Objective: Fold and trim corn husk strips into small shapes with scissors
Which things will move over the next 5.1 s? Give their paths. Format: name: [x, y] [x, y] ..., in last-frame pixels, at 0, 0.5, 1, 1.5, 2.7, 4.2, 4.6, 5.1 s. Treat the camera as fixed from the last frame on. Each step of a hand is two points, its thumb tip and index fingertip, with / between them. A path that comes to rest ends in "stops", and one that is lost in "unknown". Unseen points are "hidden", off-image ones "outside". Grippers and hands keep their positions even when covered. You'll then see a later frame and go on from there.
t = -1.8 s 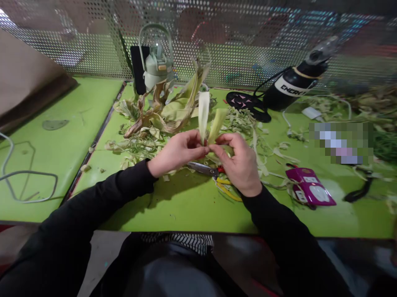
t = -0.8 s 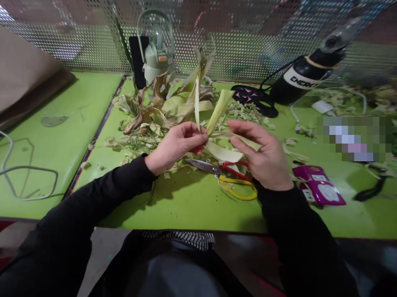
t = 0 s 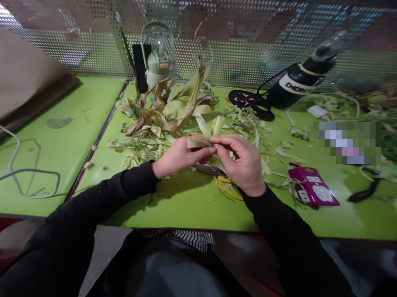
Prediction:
folded pale green corn husk strip bundle: [211, 142] [214, 155] [210, 158] [211, 154] [214, 151] [214, 147] [209, 137] [213, 138]
left hand: [216, 149]/[209, 158] [211, 160]/[209, 166] [212, 156]/[212, 163] [212, 153]/[210, 158] [209, 154]/[213, 150] [212, 155]/[213, 149] [207, 141]/[203, 136] [211, 144]/[207, 138]
right hand: [215, 145]/[208, 142] [221, 140]/[214, 144] [210, 157]/[204, 151] [214, 152]/[213, 153] [217, 152]/[216, 153] [216, 149]/[215, 144] [214, 149]/[217, 150] [208, 144]/[209, 149]

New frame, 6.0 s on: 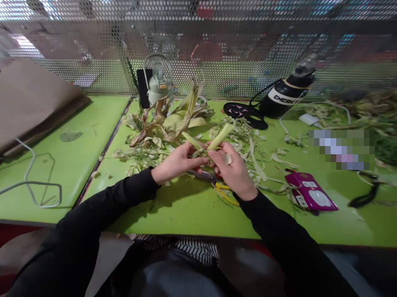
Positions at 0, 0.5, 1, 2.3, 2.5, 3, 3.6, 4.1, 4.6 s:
folded pale green corn husk strip bundle: [207, 150] [205, 154] [209, 172] [207, 157] [205, 158] [201, 144] [202, 148] [202, 149] [204, 144]
left hand: [211, 160]/[209, 149] [210, 157]/[205, 160] [212, 175]/[213, 180] [207, 159]/[210, 164] [209, 158]/[211, 162] [200, 146]/[205, 145] [199, 147]/[207, 144] [203, 148]/[205, 145] [202, 141]/[207, 140]
right hand: [208, 151]/[207, 147] [218, 150]/[206, 144] [213, 151]/[209, 147] [209, 158]/[211, 158] [209, 155]/[211, 152] [204, 161]/[207, 169] [205, 156]/[210, 156] [213, 154]/[216, 165] [229, 154]/[231, 165]

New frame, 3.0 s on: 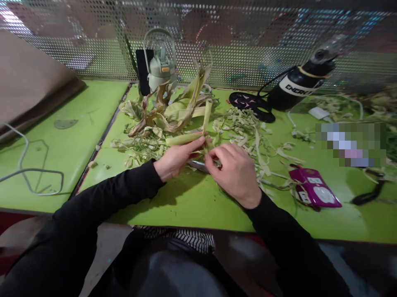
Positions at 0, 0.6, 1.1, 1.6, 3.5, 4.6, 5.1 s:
folded pale green corn husk strip bundle: [205, 135] [207, 140] [207, 141] [210, 135] [219, 149] [218, 163] [221, 164]
left hand: [204, 138]/[210, 136] [203, 138]/[212, 136] [207, 139]/[210, 137] [208, 132]/[213, 131] [218, 150]/[216, 156] [221, 165]/[220, 172] [218, 156]/[222, 167]
right hand: [208, 154]/[210, 162] [210, 149]/[215, 148] [219, 147]/[221, 158] [238, 147]/[238, 158] [225, 137]/[222, 149] [218, 141]/[224, 147] [232, 129]/[222, 141]

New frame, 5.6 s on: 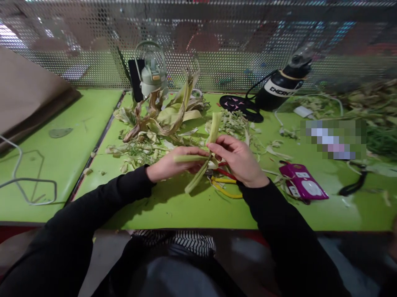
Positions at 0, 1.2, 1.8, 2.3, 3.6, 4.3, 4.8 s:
folded pale green corn husk strip bundle: [210, 157] [202, 146] [205, 149] [208, 150] [204, 144] [203, 143] [206, 147]
left hand: [206, 162]/[211, 158] [206, 148]/[205, 153] [208, 153]/[202, 156] [210, 151]/[203, 167] [209, 150]/[204, 152] [206, 146]/[200, 151] [204, 152]/[202, 154]
right hand: [205, 144]/[210, 149] [210, 147]/[210, 149] [209, 161]/[209, 172] [204, 167]/[202, 178] [211, 148]/[213, 164] [205, 155]/[207, 158] [205, 163]/[201, 159]

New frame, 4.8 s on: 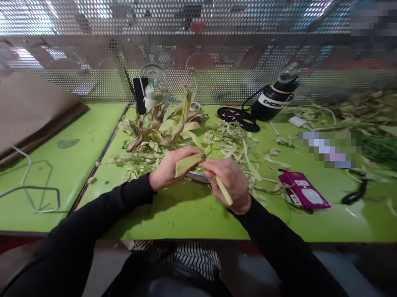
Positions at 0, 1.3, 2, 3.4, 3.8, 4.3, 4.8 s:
folded pale green corn husk strip bundle: [204, 157] [204, 160] [206, 158] [195, 148] [193, 146] [197, 153] [198, 156]
left hand: [203, 161]/[201, 163] [207, 163]/[198, 175] [207, 159]/[208, 164] [197, 153]/[200, 150] [196, 149]/[198, 148] [198, 157]/[201, 151] [201, 157]/[206, 161]
right hand: [204, 172]/[200, 168] [208, 157]/[207, 158] [220, 157]/[219, 147] [204, 158]/[206, 151] [203, 155]/[203, 159] [201, 159]/[199, 155] [202, 154]/[199, 153]

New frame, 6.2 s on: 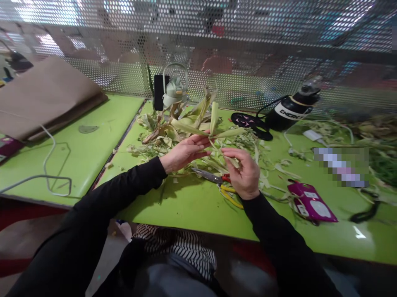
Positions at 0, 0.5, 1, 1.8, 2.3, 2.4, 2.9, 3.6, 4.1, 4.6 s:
folded pale green corn husk strip bundle: [210, 137] [210, 137] [219, 156] [210, 151] [212, 159] [212, 158] [209, 152] [212, 159] [214, 160] [211, 161]
left hand: [206, 147]/[211, 134] [204, 150]/[215, 137] [213, 160]/[224, 154] [212, 153]/[213, 150] [213, 166]/[209, 167] [216, 166]/[212, 167] [209, 157]/[209, 155] [215, 167]/[215, 166] [212, 162]/[212, 168] [211, 162]/[214, 167]
right hand: [224, 158]/[222, 154] [223, 159]/[220, 155] [212, 169]/[205, 163] [215, 157]/[212, 157] [215, 159]/[217, 160] [215, 158]/[221, 157] [216, 161]/[217, 162] [213, 162]/[207, 159] [216, 157]/[215, 152] [218, 160]/[209, 159]

